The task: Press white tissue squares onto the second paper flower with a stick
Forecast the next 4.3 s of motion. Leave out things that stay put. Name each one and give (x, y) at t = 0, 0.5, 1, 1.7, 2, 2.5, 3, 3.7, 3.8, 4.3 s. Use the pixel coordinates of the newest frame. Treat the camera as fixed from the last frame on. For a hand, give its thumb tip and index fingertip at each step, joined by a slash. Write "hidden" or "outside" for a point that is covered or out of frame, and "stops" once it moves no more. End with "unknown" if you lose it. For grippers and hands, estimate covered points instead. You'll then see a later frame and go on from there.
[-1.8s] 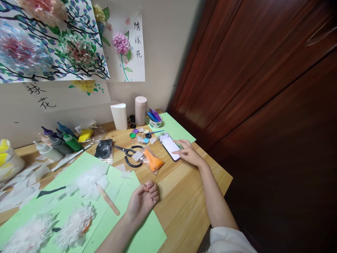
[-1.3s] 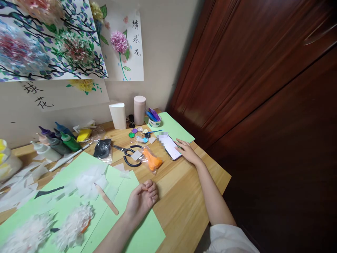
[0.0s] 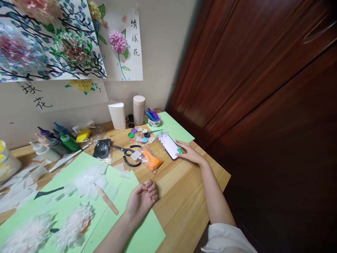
right hand: (176, 154)/(174, 143) (178, 148)/(175, 144) (177, 146)/(174, 143) (174, 144)/(173, 142) (174, 144)/(173, 142) (173, 145)/(173, 142) (174, 147)/(173, 142) (175, 145)/(174, 141) (174, 146)/(173, 141) (173, 149)/(174, 141)

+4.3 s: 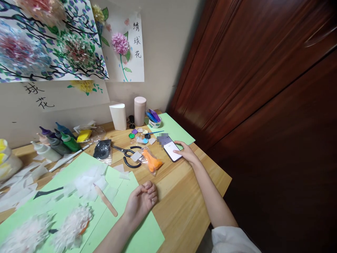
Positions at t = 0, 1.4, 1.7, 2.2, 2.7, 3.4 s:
left hand: (150, 189)/(145, 191) (148, 190)/(145, 191) (147, 195)/(145, 196) (151, 200)/(149, 197) (149, 196)/(148, 193) (154, 198)/(151, 197)
right hand: (173, 150)/(174, 142) (174, 151)/(174, 144) (174, 151)/(174, 145) (176, 154)/(174, 145) (176, 148)/(173, 145) (180, 146)/(175, 143)

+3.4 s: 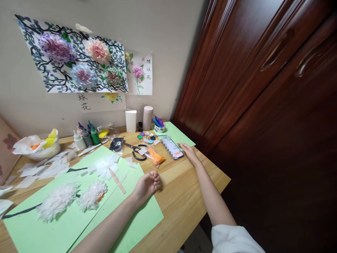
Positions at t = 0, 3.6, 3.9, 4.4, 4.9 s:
left hand: (156, 179)/(154, 178) (152, 173)/(148, 175) stops
right hand: (181, 145)/(177, 144) (183, 133)/(182, 127) (172, 141)/(169, 136) (170, 143)/(168, 139) (178, 144)/(177, 144)

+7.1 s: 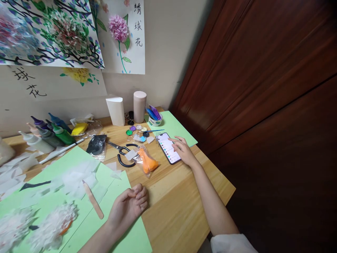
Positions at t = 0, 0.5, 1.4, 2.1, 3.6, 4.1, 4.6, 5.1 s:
right hand: (172, 145)/(172, 153) (177, 144)/(176, 145) (180, 156)/(179, 151) (173, 143)/(171, 136) (171, 160)/(174, 140) (169, 147)/(166, 140) (172, 152)/(175, 138) (174, 151)/(177, 136)

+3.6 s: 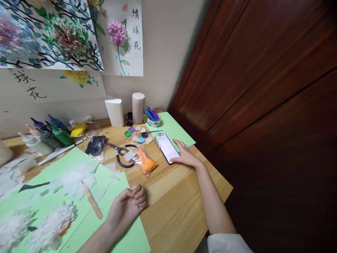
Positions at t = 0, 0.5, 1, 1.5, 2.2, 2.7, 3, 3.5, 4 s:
flat wooden craft stick: (92, 201) (92, 201) (92, 201) (92, 201) (92, 201) (92, 201) (91, 221) (105, 193) (106, 193)
left hand: (137, 193)/(132, 195) (137, 193)/(132, 194) (137, 193)/(132, 194) (136, 194)/(132, 195) outside (38, 222)/(53, 208) (54, 195)/(57, 181) (44, 190)/(53, 185) (45, 185)/(49, 184)
right hand: (170, 160)/(172, 140) (168, 147)/(164, 140) (171, 152)/(173, 139) (172, 151)/(175, 136) (104, 194)/(89, 200) (92, 210)/(98, 209) (86, 218)/(92, 217) (98, 196)/(93, 202) (98, 196)/(92, 199)

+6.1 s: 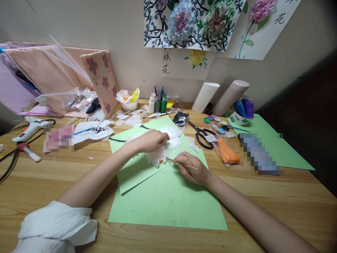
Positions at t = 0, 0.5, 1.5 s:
flat wooden craft stick: (182, 164) (177, 166) (179, 157)
left hand: (163, 140)/(169, 142) (157, 145)/(167, 145) (157, 145)/(167, 145)

